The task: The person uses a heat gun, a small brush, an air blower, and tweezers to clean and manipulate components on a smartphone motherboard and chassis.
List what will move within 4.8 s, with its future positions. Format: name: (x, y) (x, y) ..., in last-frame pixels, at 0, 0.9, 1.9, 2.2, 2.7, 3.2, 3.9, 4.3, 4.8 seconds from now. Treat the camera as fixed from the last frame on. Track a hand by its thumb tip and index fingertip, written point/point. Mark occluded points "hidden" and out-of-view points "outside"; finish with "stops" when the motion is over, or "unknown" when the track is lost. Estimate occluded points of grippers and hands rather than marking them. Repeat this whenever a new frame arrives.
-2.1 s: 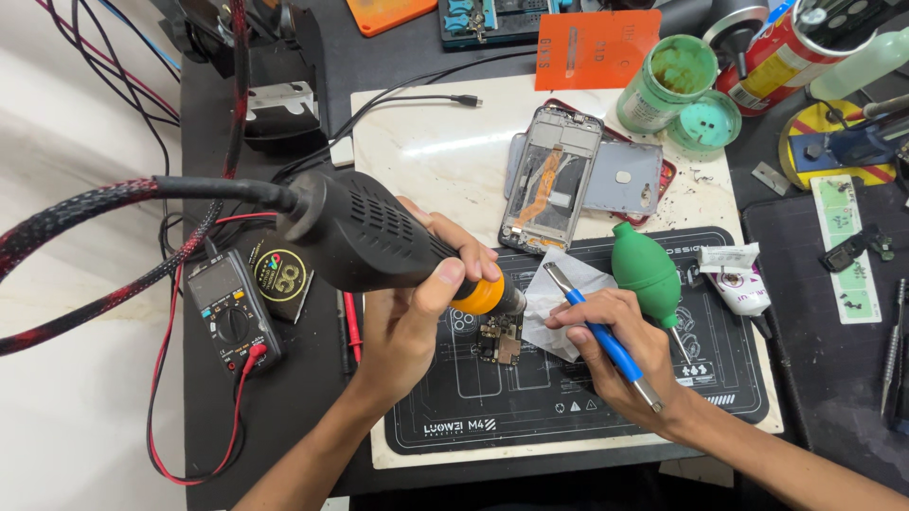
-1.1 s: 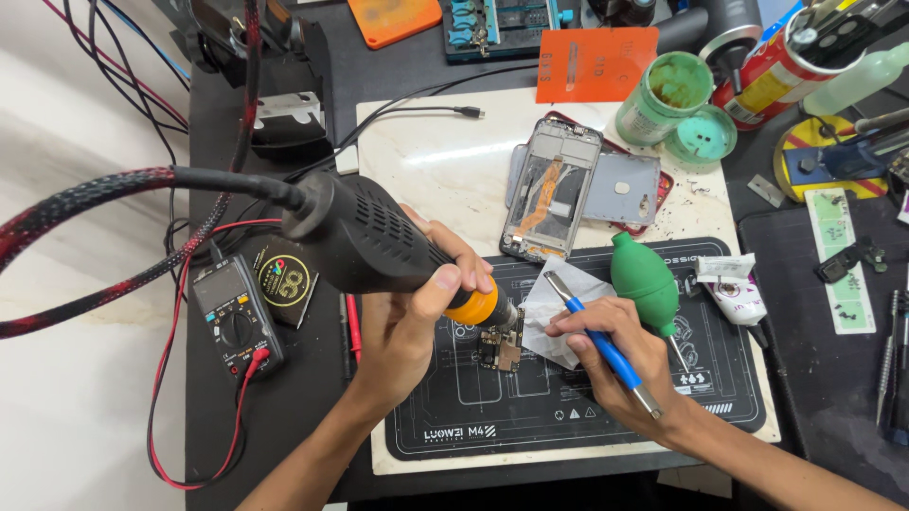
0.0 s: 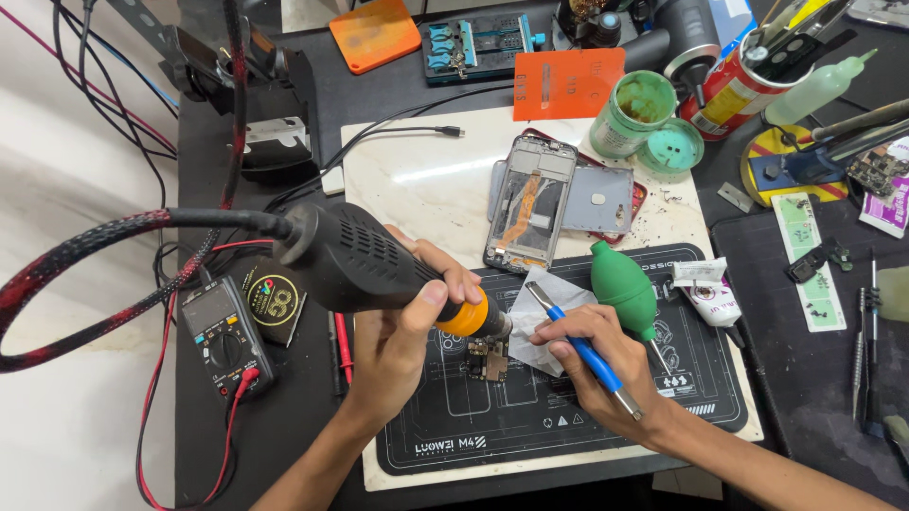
black heat gun with orange collar: (384, 270) (371, 266) (370, 267) (375, 269) (321, 254) (120, 9) outside (158, 5) (157, 9)
left hand: (438, 284)/(428, 254) (430, 281)/(419, 251) (430, 283)/(419, 251) (435, 286)/(433, 274) (393, 265)/(378, 241) outside outside (208, 28)/outside (262, 105)/(212, 81)
right hand: (552, 344)/(548, 333) (552, 346)/(551, 334) (552, 347)/(551, 335) (553, 346)/(551, 333) (552, 344)/(551, 334) (562, 345)/(572, 316) (552, 346)/(557, 321) (542, 347)/(545, 324) (543, 346)/(542, 325)

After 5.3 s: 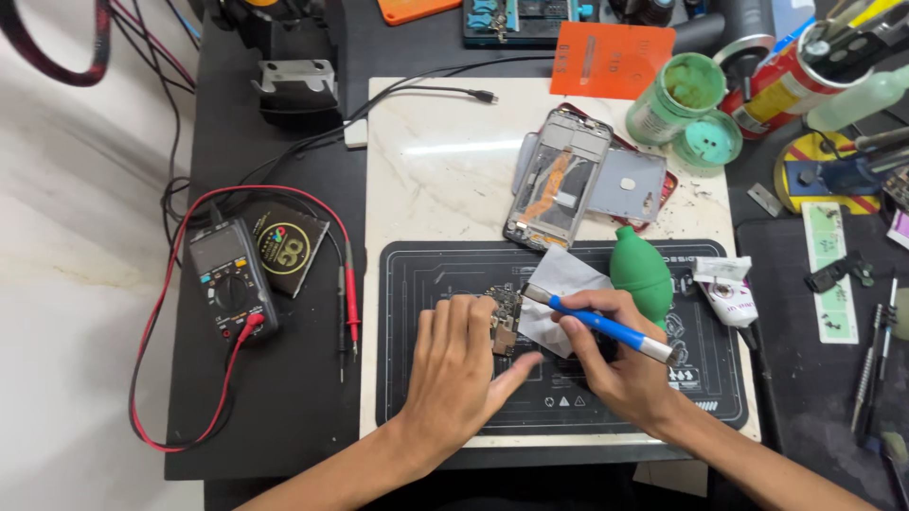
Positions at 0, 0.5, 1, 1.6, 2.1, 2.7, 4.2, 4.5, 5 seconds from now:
small blue-handled brush: (596, 322) (590, 324) (545, 329) (549, 317) (547, 317) (549, 323) (557, 320) (550, 334) (726, 320)
smartphone motherboard: (503, 319) (469, 318) (470, 313) (468, 311) (466, 312) (469, 316) (466, 315) (464, 314) (475, 323)
left hand: (532, 361)/(492, 303) (482, 352)/(449, 303) (483, 343)/(451, 314) (483, 345)/(451, 315) (482, 345)/(452, 316) (482, 348)/(450, 318) (466, 353)/(455, 304) (465, 351)/(452, 303) (470, 358)/(460, 308)
right hand: (569, 321)/(574, 301) (557, 325)/(557, 298) (512, 324)/(514, 297) (509, 319)/(512, 296) (511, 319)/(514, 297) (513, 317)/(517, 297) (518, 337)/(518, 319) (512, 344)/(512, 327) (661, 333)/(659, 310)

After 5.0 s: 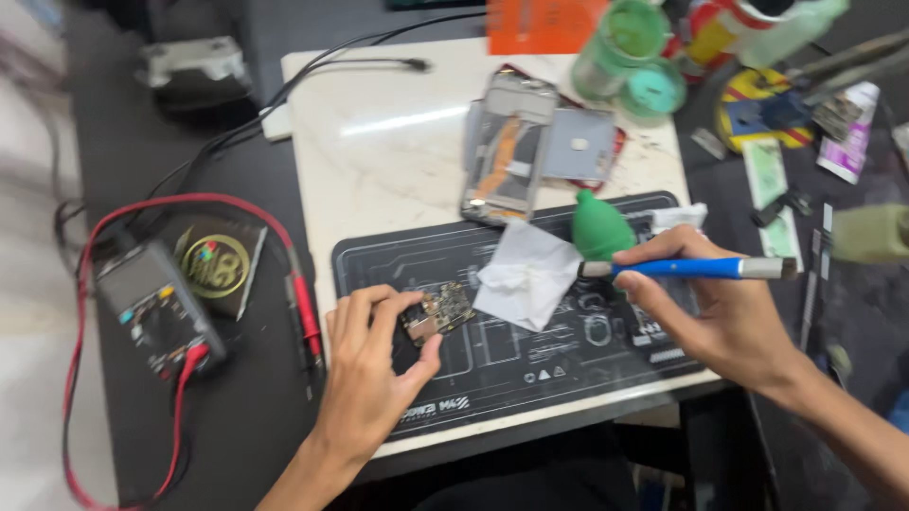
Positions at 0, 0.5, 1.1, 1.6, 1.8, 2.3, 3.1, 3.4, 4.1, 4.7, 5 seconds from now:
small blue-handled brush: (687, 268) outside outside outside (778, 340) (700, 353) (700, 355) (701, 351) (699, 357) (707, 352) (698, 370)
smartphone motherboard: (438, 311) (658, 333) (721, 335) (634, 347) (621, 336) (610, 328) stops
left hand: (438, 346)/(419, 297) (625, 361)/(643, 305) (693, 363)/(714, 308) (613, 372)/(625, 320) (599, 367)/(605, 315) (595, 365)/(597, 312) stops
right hand: (626, 290)/(622, 267) outside outside outside/(907, 283) (720, 352)/(708, 330) (647, 358)/(647, 339) (647, 356)/(649, 339) (648, 359)/(651, 341) stops

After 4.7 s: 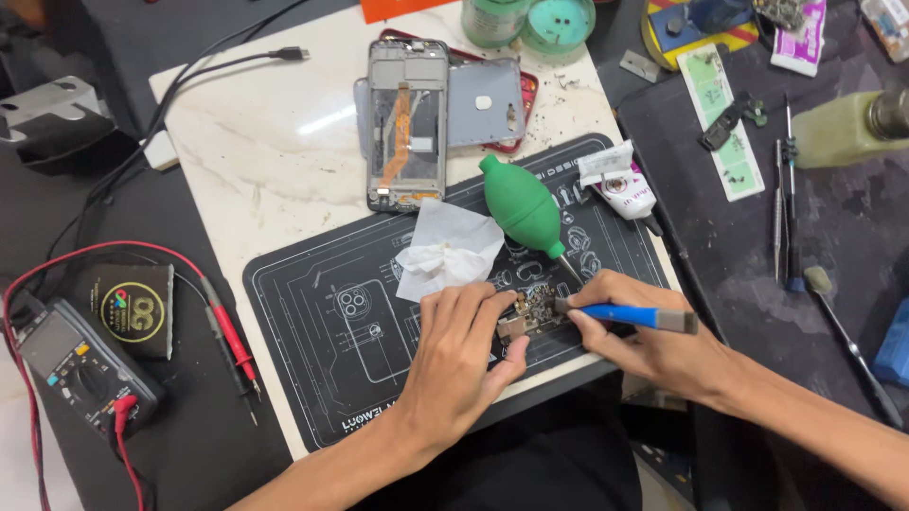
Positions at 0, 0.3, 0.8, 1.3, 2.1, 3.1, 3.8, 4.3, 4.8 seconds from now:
small blue-handled brush: (625, 314) (620, 334) (619, 320) (622, 318) (716, 231) stops
smartphone motherboard: (527, 312) (527, 310) (527, 312) (528, 311) (440, 268) (430, 285) (406, 298) (420, 290) (426, 289)
white tissue wipe: (447, 251) (447, 251) (447, 251) (447, 251) (447, 251) (460, 255) (403, 280) (413, 274) (418, 282)
green rubber air blower: (521, 206) (521, 206) (521, 206) (521, 206) (521, 206) (573, 260) (505, 251) (554, 215) (501, 258)
left hand: (521, 349)/(508, 297) (521, 348)/(508, 295) (521, 347)/(508, 294) (520, 348)/(507, 296) (453, 298)/(409, 264) (430, 237)/(415, 228) (359, 275)/(382, 254) (375, 283)/(389, 263) (375, 279)/(413, 264)
right hand: (572, 336)/(575, 320) (570, 332)/(576, 317) (572, 328)/(575, 310) (579, 328)/(581, 309) (715, 251)/(777, 266) (573, 300)/(546, 238) (500, 284)/(473, 223) (640, 67)/(509, 214) (507, 80)/(470, 260)

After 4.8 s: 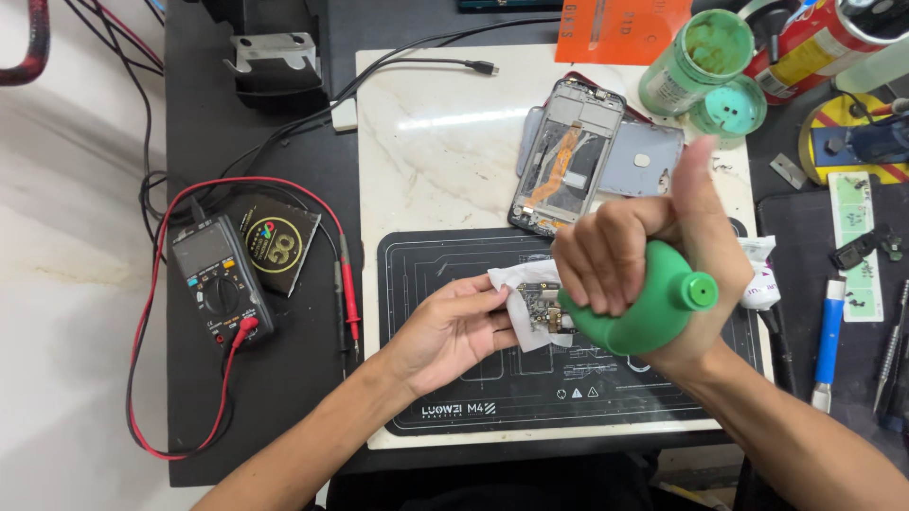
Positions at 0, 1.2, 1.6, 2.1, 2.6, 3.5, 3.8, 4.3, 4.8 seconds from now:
green rubber air blower: (636, 301) (630, 320) (632, 319) (634, 281) (656, 325) (626, 305) (633, 316) (641, 296) (632, 278)
left hand: (502, 284)/(535, 282) (495, 280)/(536, 277) (496, 283)/(537, 282) (506, 281)/(540, 291) (517, 301)/(540, 290) (497, 275)/(538, 282) (503, 277)/(544, 286) stops
right hand: (741, 149)/(649, 293) (765, 196)/(636, 319) (786, 192)/(643, 318) (768, 142)/(639, 280) (805, 181)/(664, 321) (696, 161)/(644, 295) (733, 173)/(649, 315) (762, 153)/(660, 296) (737, 139)/(641, 271)

